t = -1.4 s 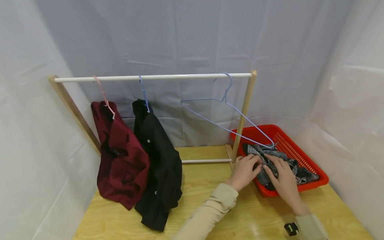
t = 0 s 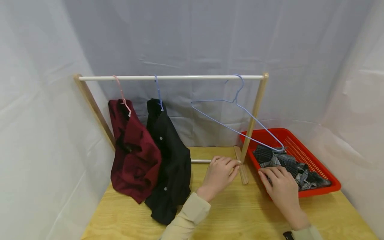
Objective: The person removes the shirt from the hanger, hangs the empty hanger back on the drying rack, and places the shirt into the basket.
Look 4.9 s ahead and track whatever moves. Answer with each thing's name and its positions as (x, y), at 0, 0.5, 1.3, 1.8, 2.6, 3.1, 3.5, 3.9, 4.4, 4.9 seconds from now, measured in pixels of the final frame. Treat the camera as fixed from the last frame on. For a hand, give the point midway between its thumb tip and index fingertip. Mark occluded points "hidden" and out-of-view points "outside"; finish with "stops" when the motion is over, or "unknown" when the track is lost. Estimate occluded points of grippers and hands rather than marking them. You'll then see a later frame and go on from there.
black button-up shirt: (170, 163) (170, 163) (170, 163) (170, 163) (170, 163) (172, 162) (173, 159) (176, 158) (189, 162) (201, 170)
blue wire hanger: (162, 109) (162, 109) (162, 109) (162, 109) (165, 109) (166, 109) (168, 106) (172, 107) (189, 111) (206, 122)
left hand: (233, 164) (215, 165) (168, 151) (158, 147) (156, 148) stops
right hand: (253, 170) (235, 171) (199, 156) (178, 139) (172, 135) (177, 132) (180, 129) (187, 129) (206, 133) (225, 142)

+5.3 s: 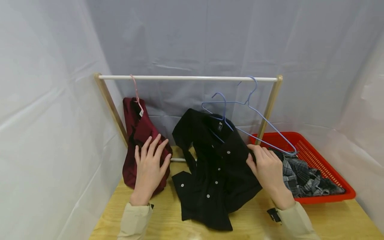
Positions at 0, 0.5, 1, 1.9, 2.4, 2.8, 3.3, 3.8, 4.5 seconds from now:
black button-up shirt: (215, 171) (217, 175) (219, 179) (227, 188) (229, 190) (232, 192) (232, 194) stops
blue wire hanger: (223, 127) (225, 134) (226, 141) (228, 152) (230, 151) (234, 153) (235, 158) (234, 164) (239, 161)
left hand: (166, 147) (167, 147) (168, 146) (200, 139) (199, 144) (201, 149) (202, 157) (201, 165) (182, 167)
right hand: (243, 148) (246, 155) (250, 162) (256, 169) (260, 163) (264, 158) (260, 159) (258, 163) (265, 164)

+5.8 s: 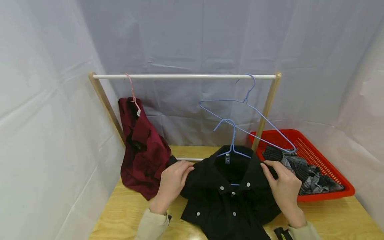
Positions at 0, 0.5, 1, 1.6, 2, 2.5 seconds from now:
black button-up shirt: (230, 196) (230, 194) (229, 194) (229, 193) (230, 193) (235, 188)
blue wire hanger: (232, 161) (227, 160) (226, 159) (218, 156) (222, 157) (236, 151)
left hand: (189, 165) (197, 160) (203, 158) (195, 154) (198, 154) (183, 153)
right hand: (255, 161) (249, 161) (247, 162) (257, 157) (260, 160) (273, 158)

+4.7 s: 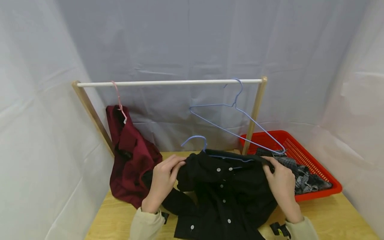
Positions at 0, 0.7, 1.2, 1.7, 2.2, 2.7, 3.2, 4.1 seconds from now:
blue wire hanger: (209, 160) (204, 161) (201, 161) (199, 161) (202, 157) (200, 157) (207, 165) (229, 164)
left hand: (181, 159) (185, 159) (180, 158) (180, 159) (184, 157) (181, 158) (191, 163) (188, 168)
right hand: (257, 158) (253, 158) (255, 160) (253, 165) (243, 161) (246, 164) (238, 162) (260, 160)

